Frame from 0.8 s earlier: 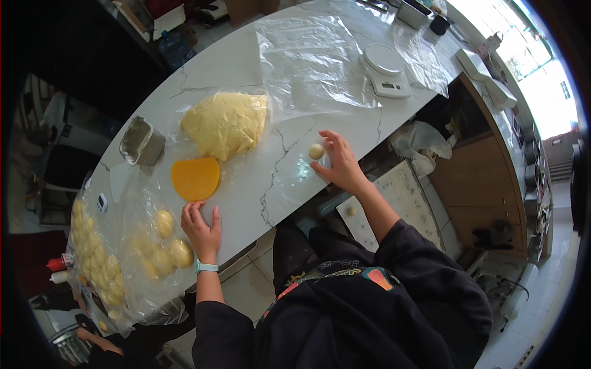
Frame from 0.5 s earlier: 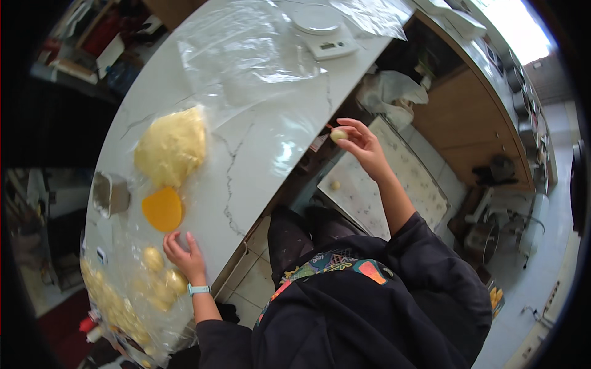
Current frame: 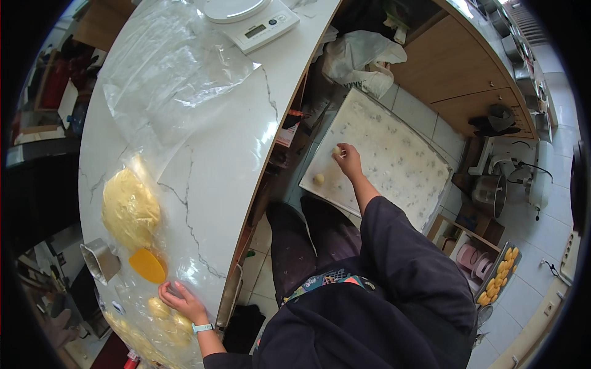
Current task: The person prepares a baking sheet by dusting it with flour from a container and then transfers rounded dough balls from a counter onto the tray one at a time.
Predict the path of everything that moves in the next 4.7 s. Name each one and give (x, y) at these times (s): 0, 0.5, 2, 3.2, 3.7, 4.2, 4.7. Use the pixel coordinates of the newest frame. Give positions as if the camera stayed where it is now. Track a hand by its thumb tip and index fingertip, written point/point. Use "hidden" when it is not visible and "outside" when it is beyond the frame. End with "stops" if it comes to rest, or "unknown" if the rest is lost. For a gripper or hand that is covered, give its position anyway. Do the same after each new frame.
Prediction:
white digital kitchen scale: (248, 14) (248, 14) (233, 14) (160, 172) (156, 174) (127, 197) (127, 197)
large clear plastic sheet: (171, 69) (171, 69) (158, 72) (139, 98) (117, 127) (122, 121) (122, 121)
left hand: (176, 284)/(168, 284) (181, 281)/(171, 282) (160, 151)/(167, 138) (112, 160)/(115, 160) (122, 163)/(125, 159) (136, 155)/(138, 160) (133, 229)/(118, 222)
right hand: (333, 156)/(337, 144) (331, 131)/(330, 135) (250, 51)/(267, 2) (228, 182)/(215, 117) (229, 174)/(220, 109) (230, 126)/(246, 84) (266, 112)/(263, 101)

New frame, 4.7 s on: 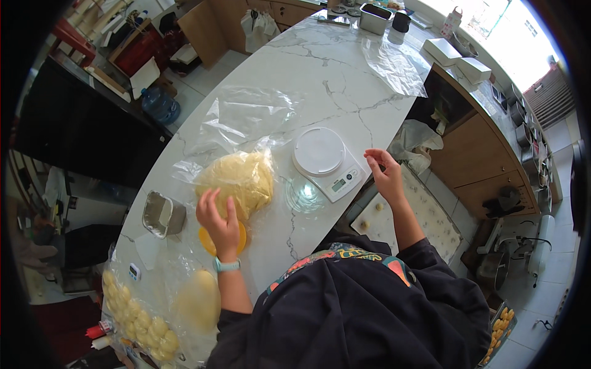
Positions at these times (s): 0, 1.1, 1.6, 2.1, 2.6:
orange dough scraper: (223, 238) (288, 165) (263, 195) (234, 236) (198, 211)
clear plastic dough wrap: (238, 182) (234, 190) (224, 180) (222, 179) (232, 170)
left hand: (234, 200)/(220, 190) (223, 208)/(224, 206) (214, 204)/(207, 209) (218, 183)/(230, 179) (239, 212)/(223, 209)
right hand: (368, 157)/(367, 151) (311, 154)/(302, 141) (282, 188)/(277, 181) (255, 221)/(247, 212) (216, 207)/(208, 204)

